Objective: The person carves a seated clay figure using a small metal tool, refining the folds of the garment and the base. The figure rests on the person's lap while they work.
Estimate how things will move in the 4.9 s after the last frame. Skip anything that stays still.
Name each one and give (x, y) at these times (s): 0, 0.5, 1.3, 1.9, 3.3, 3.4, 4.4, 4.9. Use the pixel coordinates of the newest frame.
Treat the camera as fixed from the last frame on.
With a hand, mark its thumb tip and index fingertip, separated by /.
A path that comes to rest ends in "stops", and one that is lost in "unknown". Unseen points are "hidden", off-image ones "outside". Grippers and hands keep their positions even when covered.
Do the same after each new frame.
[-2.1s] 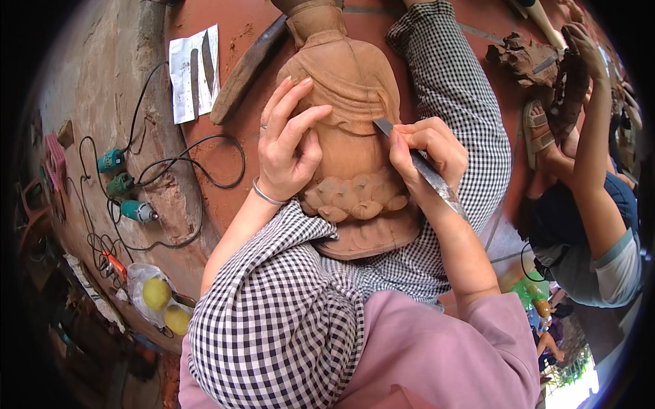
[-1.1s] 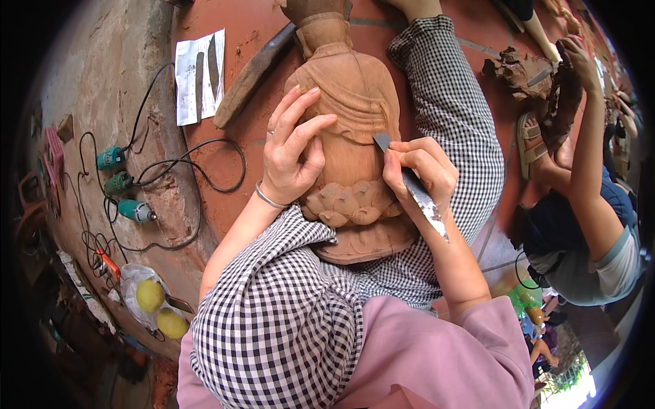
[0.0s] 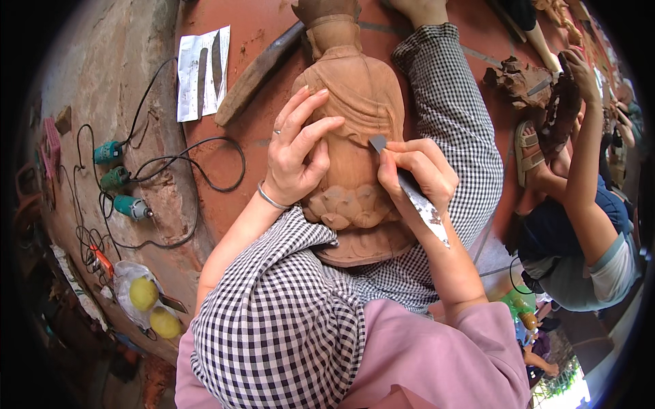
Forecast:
flat metal carving blade: (411, 190) (397, 193) (398, 196) (403, 196) (406, 186) (408, 185) (397, 199) (394, 196)
right hand: (384, 153)/(393, 161) (372, 156)/(386, 163) (373, 158)/(388, 166) (383, 158)/(391, 166) (377, 154)/(386, 155) (378, 155)/(387, 156) (388, 174)/(385, 156) (386, 172)/(383, 153)

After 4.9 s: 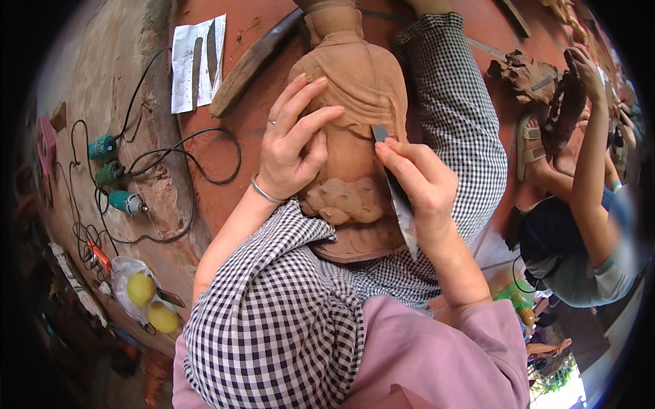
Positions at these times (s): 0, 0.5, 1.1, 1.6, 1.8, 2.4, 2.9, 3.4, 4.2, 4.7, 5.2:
flat metal carving blade: (396, 190) (373, 177) (349, 165) (367, 163) (375, 171) (441, 144) (411, 53) (415, 42) (399, 26) (397, 32) (451, 91)
left hand: (314, 130)/(336, 108) (357, 182)/(365, 165) (342, 189)/(356, 172) (359, 188)/(376, 169) (363, 190)/(383, 170) (388, 222)/(408, 208) (383, 210)/(398, 199) stops
right hand: (388, 165)/(384, 145) (365, 156)/(363, 126) (359, 142)/(351, 118) (366, 140)/(359, 114) (371, 142)/(364, 115) (382, 138)/(393, 125) (378, 89)/(388, 78) (379, 72)/(385, 70) (364, 63)/(373, 58) (354, 57)/(367, 54) (406, 95)/(406, 92)

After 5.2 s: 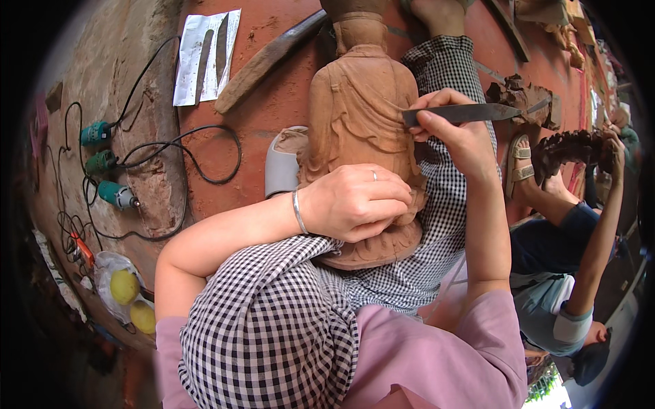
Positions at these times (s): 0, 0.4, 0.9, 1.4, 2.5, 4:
flat metal carving blade: (462, 113) (443, 85) (446, 82) (451, 128) (438, 104) (457, 52)
left hand: (390, 217)/(402, 208) (389, 217)/(401, 210) (390, 216)/(402, 209) (387, 212)/(403, 205) (485, 178)/(514, 158) (483, 175)/(502, 119)
right hand: (420, 113)/(420, 110) (403, 108)/(405, 101) (404, 105)/(407, 98) (428, 115)/(433, 107) (407, 111)/(416, 78) (419, 56)/(416, 48)

